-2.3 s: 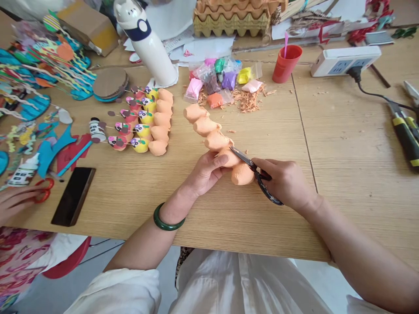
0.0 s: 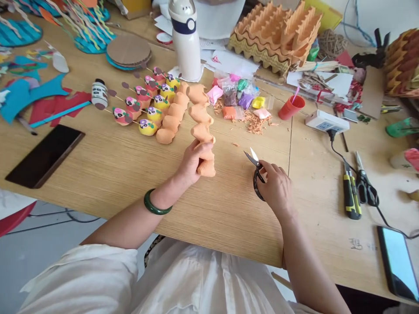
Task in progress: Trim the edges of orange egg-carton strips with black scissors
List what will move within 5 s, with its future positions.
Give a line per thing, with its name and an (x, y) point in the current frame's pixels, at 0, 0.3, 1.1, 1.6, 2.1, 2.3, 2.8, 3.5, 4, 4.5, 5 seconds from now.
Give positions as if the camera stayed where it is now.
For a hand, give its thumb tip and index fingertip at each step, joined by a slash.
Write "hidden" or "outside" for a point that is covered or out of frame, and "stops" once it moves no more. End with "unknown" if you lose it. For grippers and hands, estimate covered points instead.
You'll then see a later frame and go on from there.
orange egg-carton strip: (202, 133) (207, 135) (213, 138) (209, 136) (211, 139) (216, 148) (222, 153) (227, 162) (227, 166) stops
black scissors: (259, 168) (254, 164) (257, 164) (242, 180) (243, 179) (252, 173) (249, 171) (247, 175) (241, 179) stops
left hand: (214, 144)/(211, 142) (209, 140)/(215, 141) (218, 146)/(219, 145) (219, 147)/(218, 147) (220, 147)/(219, 148) (220, 147)/(223, 147) (222, 155)/(233, 155) (230, 161)/(234, 169) (228, 161)/(228, 169) (225, 161)/(223, 167) (228, 161)/(230, 173)
right hand: (259, 174)/(257, 164) (258, 167)/(256, 156) (250, 165)/(252, 156) (244, 173)/(233, 182) (245, 176)/(234, 182) (242, 176)/(243, 166) (251, 171)/(247, 161) (247, 180)/(241, 164) (245, 182)/(237, 164) (240, 183)/(233, 170) (243, 179)/(235, 171)

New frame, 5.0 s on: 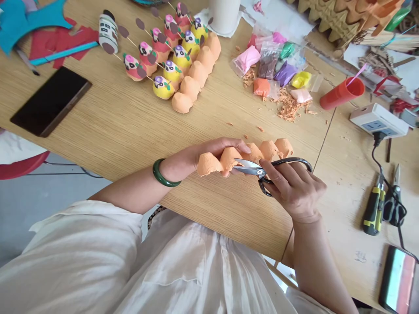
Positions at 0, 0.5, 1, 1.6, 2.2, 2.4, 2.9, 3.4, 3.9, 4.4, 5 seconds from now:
orange egg-carton strip: (249, 154) (251, 161) (251, 147) (240, 107) (238, 108) (240, 112) (237, 111) (236, 112) (236, 112) (237, 117) (236, 116)
black scissors: (263, 173) (266, 180) (275, 174) (263, 181) (258, 179) (259, 180) (256, 175) (256, 175) (256, 175) (256, 178) (272, 173)
left hand: (256, 147)/(254, 161) (257, 159)/(252, 167) (255, 143)/(258, 153) (249, 131)/(246, 125) (250, 130)/(247, 124) (251, 130)/(245, 124) (248, 130)/(244, 126) (248, 129)/(243, 127) (248, 129)/(244, 127) (249, 128)/(245, 129) (245, 127)/(242, 128)
right hand: (266, 171)/(260, 160) (271, 178)/(267, 169) (276, 174)/(276, 162) (247, 181)/(250, 171) (243, 180)/(247, 176) (245, 178)/(242, 175) (245, 176)/(247, 172) (246, 175)/(247, 168) (244, 175)/(245, 177) (242, 175)/(244, 180) (254, 173)/(259, 164)

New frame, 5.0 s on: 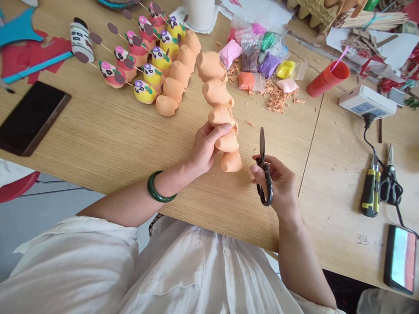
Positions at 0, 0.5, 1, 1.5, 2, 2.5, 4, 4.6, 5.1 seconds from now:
orange egg-carton strip: (221, 113) (223, 115) (228, 120) (221, 116) (217, 115) (216, 115) (235, 118) (239, 121) (241, 121)
black scissors: (264, 167) (262, 171) (254, 172) (262, 174) (250, 182) (249, 181) (258, 178) (261, 181) (261, 181)
left hand: (231, 123)/(228, 124) (230, 120)/(233, 120) (231, 123)/(241, 120) (231, 121)/(230, 124) (226, 118)/(226, 120) (224, 118)/(224, 120) (239, 135)/(234, 135) (242, 139)/(237, 138) (243, 141)/(238, 139)
right hand: (245, 168)/(251, 160) (242, 171)/(251, 161) (243, 172)/(238, 169) (243, 173)/(249, 163) (231, 187)/(237, 175) (236, 182)/(235, 177) (240, 177)/(241, 172) (242, 185)/(244, 177) (245, 181)/(243, 184)

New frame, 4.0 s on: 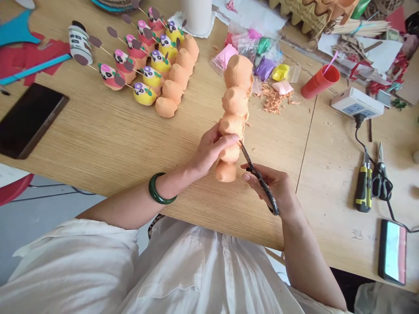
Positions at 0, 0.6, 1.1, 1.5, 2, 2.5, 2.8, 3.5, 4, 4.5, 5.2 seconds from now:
orange egg-carton strip: (234, 119) (238, 121) (240, 122) (242, 124) (242, 133) (240, 137) (239, 135) (239, 119) (236, 118) (238, 117) (233, 124)
black scissors: (257, 176) (260, 179) (260, 179) (260, 180) (258, 185) (258, 186) (258, 185) (261, 183) (255, 179) (258, 180) (251, 168)
left hand: (238, 135)/(233, 135) (241, 138)/(236, 138) (242, 141)/(237, 139) (243, 143)/(237, 142) (242, 141)/(240, 145) (243, 136)/(248, 141) (244, 137)/(247, 143) (243, 140)/(238, 136) (244, 138)/(238, 134) (244, 139)/(240, 133) (241, 135)/(243, 132)
right hand: (240, 176)/(240, 172) (242, 183)/(244, 176) (245, 179)/(243, 183) (244, 180)/(247, 187) (253, 177)/(246, 190) (263, 178)/(243, 194) (258, 180)/(244, 193) (250, 182)/(245, 188) (240, 176)/(241, 187) (239, 175)/(255, 193) (237, 166)/(241, 165)

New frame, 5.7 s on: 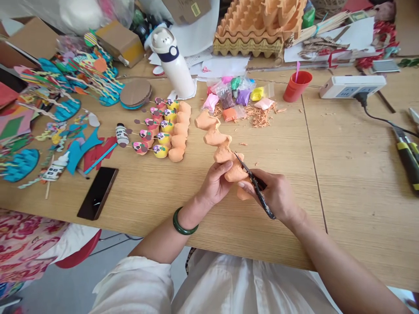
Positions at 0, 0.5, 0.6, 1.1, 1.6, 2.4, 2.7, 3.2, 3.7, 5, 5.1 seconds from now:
orange egg-carton strip: (223, 154) (230, 156) (231, 157) (228, 155) (229, 155) (233, 160) (234, 160) (228, 154) (220, 147) (223, 147) (223, 147)
black scissors: (253, 181) (256, 180) (256, 181) (262, 177) (264, 180) (261, 184) (260, 185) (266, 176) (270, 187) (267, 187) (266, 187)
left hand: (233, 160)/(236, 155) (241, 167)/(242, 161) (243, 169)/(244, 162) (237, 163)/(236, 159) (233, 160)/(234, 160) (236, 163)/(243, 159) (234, 163)/(240, 164) (231, 158)/(233, 155) (233, 162)/(229, 156) (240, 165)/(233, 159) (240, 165)/(233, 158)
right hand: (238, 182)/(247, 185) (239, 183)/(249, 181) (240, 184)/(251, 182) (245, 182)/(249, 179) (247, 182)/(251, 177) (246, 189)/(249, 185) (244, 190)/(252, 188) (251, 179)/(251, 177) (262, 177)/(270, 198) (253, 180)/(254, 197) (254, 177)/(255, 197)

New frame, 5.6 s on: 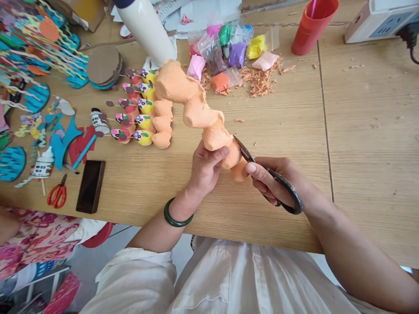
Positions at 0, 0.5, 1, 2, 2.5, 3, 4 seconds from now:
orange egg-carton strip: (208, 127) (214, 127) (216, 128) (220, 134) (222, 134) (225, 135) (227, 148)
black scissors: (262, 171) (261, 171) (262, 172) (258, 171) (266, 160) (258, 158) (255, 166)
left hand: (229, 146)/(223, 139) (232, 147)/(228, 139) (232, 148)/(229, 140) (225, 140)/(226, 140) (223, 138)/(228, 137) (233, 146)/(234, 137) (229, 147)/(238, 144)
right hand: (243, 169)/(254, 184) (248, 157)/(255, 185) (243, 160)/(251, 181) (240, 162)/(251, 178) (241, 162)/(250, 163) (257, 161)/(251, 149) (261, 167)/(257, 167)

